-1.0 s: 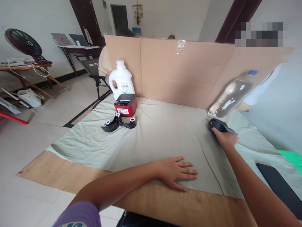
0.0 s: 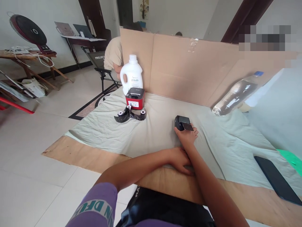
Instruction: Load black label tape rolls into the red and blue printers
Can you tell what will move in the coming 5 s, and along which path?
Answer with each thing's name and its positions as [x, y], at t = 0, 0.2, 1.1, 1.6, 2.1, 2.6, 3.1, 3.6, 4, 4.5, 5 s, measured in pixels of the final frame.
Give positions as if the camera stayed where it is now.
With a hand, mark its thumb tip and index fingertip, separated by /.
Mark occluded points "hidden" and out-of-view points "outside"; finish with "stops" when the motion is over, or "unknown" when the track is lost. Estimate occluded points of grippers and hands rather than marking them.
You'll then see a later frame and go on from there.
left hand: [193, 177]/[198, 169] [192, 177]/[199, 169] [195, 176]/[206, 169] [182, 127]/[182, 130] [176, 123]/[174, 125] stops
right hand: [176, 128]/[190, 124] [175, 128]/[190, 124] [186, 116]/[182, 115] [185, 115]/[180, 117] [186, 115]/[181, 117] [187, 114]/[181, 117] stops

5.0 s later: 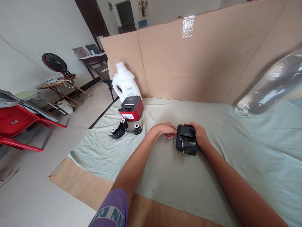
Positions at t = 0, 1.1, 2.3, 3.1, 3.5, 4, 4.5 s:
black label tape roll: hidden [187, 135] [189, 129] [118, 136] [118, 137] [113, 138] [114, 137]
left hand: [175, 135]/[175, 137] [180, 123]/[181, 125] [190, 133]/[194, 124] [120, 139]/[118, 133] [120, 139]/[118, 134] [114, 140]/[111, 133] [118, 139]/[115, 139]
right hand: [194, 122]/[184, 126] [199, 121]/[193, 118] [203, 120]/[199, 120] [202, 120]/[199, 121] stops

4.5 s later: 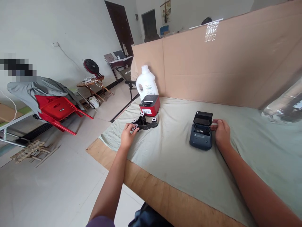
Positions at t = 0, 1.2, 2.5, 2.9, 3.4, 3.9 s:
black label tape roll: [135, 127] [128, 124] [135, 126] [141, 132] [145, 134] [134, 130]
left hand: [138, 128]/[136, 129] [122, 123]/[122, 128] [134, 126]/[135, 129] [148, 135]/[147, 127] [150, 137]/[148, 123] [140, 131]/[140, 121]
right hand: [218, 121]/[213, 121] [221, 122]/[218, 120] [148, 129]/[147, 132] [155, 127]/[149, 127] [163, 124]/[150, 128] [163, 127]/[151, 130]

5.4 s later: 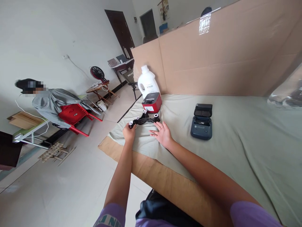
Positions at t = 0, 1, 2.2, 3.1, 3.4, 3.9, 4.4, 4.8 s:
black label tape roll: [157, 118] [157, 118] [182, 120] [188, 124] [199, 130] [201, 131] [201, 132] [201, 141]
left hand: [135, 124]/[133, 124] [136, 127]/[133, 119] [184, 122]/[180, 115] [187, 127]/[182, 120] [196, 138]/[191, 127] [196, 142]/[193, 127] [196, 144]/[200, 135] [198, 150]/[202, 150]
right hand: [163, 121]/[156, 119] [161, 121]/[156, 119] [181, 113]/[183, 116] [192, 113]/[190, 107] [205, 116]/[201, 113] [209, 120]/[203, 117] [208, 108]/[208, 105] [208, 118]/[207, 114]

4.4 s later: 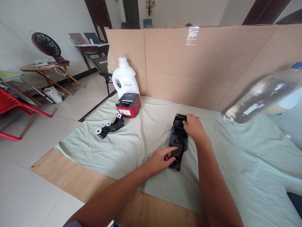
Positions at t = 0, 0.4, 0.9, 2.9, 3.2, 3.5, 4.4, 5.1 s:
blue label printer: [179, 135] [179, 137] [179, 138] [211, 133] [245, 137] [248, 140] [246, 137] [246, 137]
black label tape roll: [178, 144] [178, 154] [178, 159] [199, 148] [228, 147] [230, 145] [236, 147] [236, 147]
left hand: [174, 159]/[177, 148] [176, 167]/[179, 166] [178, 169]/[180, 167] [207, 126]/[202, 132] [245, 130]/[237, 133] [247, 134]/[241, 136] [188, 119]/[188, 113] [119, 102]/[122, 102]
right hand: [186, 121]/[186, 117] [186, 130]/[184, 126] [182, 132]/[182, 126] [227, 127]/[217, 130] [274, 136]/[252, 133] [275, 139]/[257, 134] [278, 153]/[277, 143] [126, 113]/[136, 100]

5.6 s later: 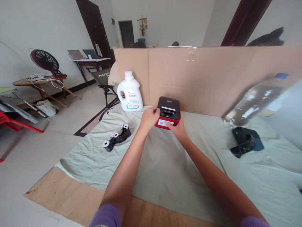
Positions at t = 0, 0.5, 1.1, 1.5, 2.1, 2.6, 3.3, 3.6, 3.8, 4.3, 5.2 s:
red label printer: [168, 113] [192, 139] [193, 139] [193, 139] [193, 139] [193, 140] stops
left hand: [158, 111]/[162, 111] [184, 153]/[180, 132] [184, 152]/[185, 139] [182, 150]/[184, 140] [179, 139]/[182, 141] [179, 144]/[182, 136] [178, 142]/[180, 134] stops
right hand: [164, 123]/[176, 108] [191, 152]/[202, 134] [191, 152]/[205, 135] [192, 152]/[207, 135] [191, 152]/[205, 136] [191, 152]/[207, 135] [192, 152]/[204, 135] [206, 142]/[200, 136] [196, 130]/[192, 138] [199, 123]/[195, 131] [190, 136]/[190, 135]

